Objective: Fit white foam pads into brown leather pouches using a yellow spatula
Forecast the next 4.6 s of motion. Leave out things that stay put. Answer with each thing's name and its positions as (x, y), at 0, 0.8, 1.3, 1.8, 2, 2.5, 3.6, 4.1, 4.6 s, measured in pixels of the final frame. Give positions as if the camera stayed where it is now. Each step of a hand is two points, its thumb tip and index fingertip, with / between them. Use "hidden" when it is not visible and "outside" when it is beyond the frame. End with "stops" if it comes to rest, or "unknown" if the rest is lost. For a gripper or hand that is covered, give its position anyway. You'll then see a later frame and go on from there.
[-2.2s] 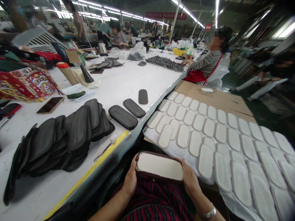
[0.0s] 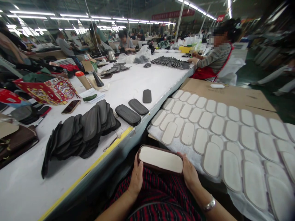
left hand: (141, 162)/(137, 153) (138, 156)/(138, 152) (137, 153)/(138, 151) (138, 157)/(138, 150) (134, 148)/(140, 144) (135, 147)/(142, 144) (143, 146)/(148, 142) (140, 145)/(146, 144) (141, 149)/(144, 145)

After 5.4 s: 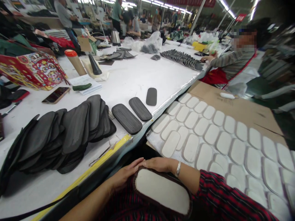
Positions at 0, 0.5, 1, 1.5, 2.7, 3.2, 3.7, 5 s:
brown leather pouch with white padded base: (163, 192) (163, 195) (162, 188) (161, 190) hidden outside outside hidden
brown oval leather piece: hidden hidden hidden hidden hidden hidden outside (163, 187)
left hand: (138, 166)/(143, 159) (141, 170)/(146, 161) (137, 170)/(144, 164) (141, 166)/(149, 166) (138, 147)/(136, 130) (88, 146)/(83, 123) (2, 132)/outside (140, 173)/(133, 181)
right hand: (143, 164)/(137, 167) (146, 166)/(143, 170) (188, 175)/(178, 171) (193, 187)/(177, 179) unknown

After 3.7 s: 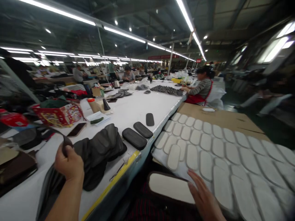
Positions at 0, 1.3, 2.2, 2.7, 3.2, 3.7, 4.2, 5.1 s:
brown oval leather piece: (59, 138) (172, 185) (172, 184) (172, 184) (173, 186) (172, 184) (172, 185) (175, 186)
left hand: (76, 147)/(70, 140) (152, 177)/(147, 186) (152, 175)/(147, 184) (153, 177)/(148, 185) (153, 177)/(148, 184) (151, 175)/(147, 182) (151, 177)/(146, 183) (166, 197)/(170, 179)
right hand: (191, 186)/(188, 174) (192, 183)/(189, 186) (190, 183)/(189, 188) (190, 185)/(192, 191) (191, 186)/(192, 193) (190, 185)/(189, 191) (189, 185)/(190, 193) (192, 187)/(195, 192)

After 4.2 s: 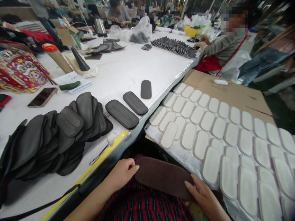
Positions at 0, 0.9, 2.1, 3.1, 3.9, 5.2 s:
brown oval leather piece: (164, 177) (167, 177) (163, 175) (164, 176) (166, 174) (170, 175)
left hand: (139, 166)/(132, 173) (154, 186)/(162, 169) (174, 189)/(182, 177) (180, 192)/(185, 177) (183, 191)/(185, 174) (185, 168)/(185, 170)
right hand: (185, 181)/(184, 186) (188, 182)/(190, 185) (194, 183)/(194, 189) (193, 184)/(193, 189) (196, 174)/(196, 185) (195, 181)/(194, 183)

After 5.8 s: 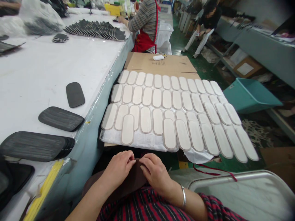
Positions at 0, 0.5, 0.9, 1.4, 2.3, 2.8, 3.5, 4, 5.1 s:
brown oval leather piece: (120, 183) (121, 182) (119, 183) (118, 182) (117, 184) (113, 184) (110, 188) (109, 192) (107, 194)
left hand: (134, 159)/(134, 162) (104, 187)/(106, 182) (107, 211)/(117, 202) (114, 192)/(111, 177) (115, 172)/(110, 177) (90, 161)/(94, 164) outside/(81, 183) (77, 220)/(82, 185) (74, 203)/(70, 216)
right hand: (144, 165)/(140, 161) (141, 174)/(135, 163) (137, 183)/(134, 165) (132, 192)/(130, 169) (132, 193)/(130, 168) (119, 206)/(120, 172) (97, 212)/(94, 183) outside/(71, 197) outside/(82, 193)

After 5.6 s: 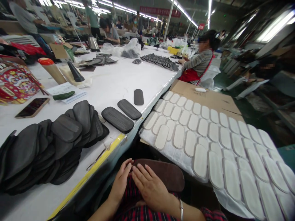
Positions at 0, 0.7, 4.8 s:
left hand: (130, 165)/(132, 161) (135, 165)/(138, 156) outside/(51, 201)
right hand: (134, 204)/(132, 172) (174, 190)/(174, 163) outside/(168, 202)

